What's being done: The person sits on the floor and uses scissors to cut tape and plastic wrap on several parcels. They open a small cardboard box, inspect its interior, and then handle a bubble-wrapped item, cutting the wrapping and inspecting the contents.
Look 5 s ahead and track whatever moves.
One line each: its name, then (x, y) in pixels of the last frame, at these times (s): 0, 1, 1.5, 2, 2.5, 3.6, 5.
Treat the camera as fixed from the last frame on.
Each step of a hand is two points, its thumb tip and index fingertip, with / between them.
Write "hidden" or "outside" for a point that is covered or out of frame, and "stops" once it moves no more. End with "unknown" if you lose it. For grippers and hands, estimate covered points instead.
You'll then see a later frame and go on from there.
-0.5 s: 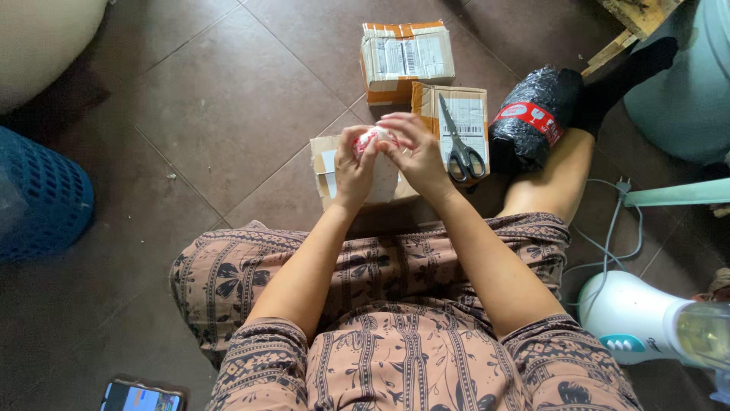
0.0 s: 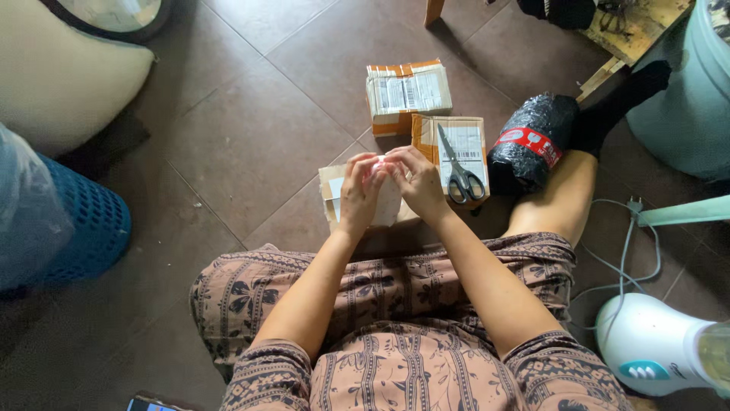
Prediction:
small white bubble-wrapped item: (384, 185) (394, 176) (392, 184) (402, 179) (395, 184) (394, 192) (378, 184)
left hand: (383, 172)/(376, 159) (388, 160)/(392, 146) (386, 163)/(391, 158) (407, 208)/(390, 160) (395, 205)/(382, 162) (394, 212)/(386, 169) (382, 179)/(344, 158)
right hand: (386, 165)/(385, 160) (400, 157)/(401, 141) (385, 167)/(395, 143) (422, 155)/(417, 143) (407, 168)/(410, 165) (393, 174)/(401, 172) (399, 184)/(401, 192)

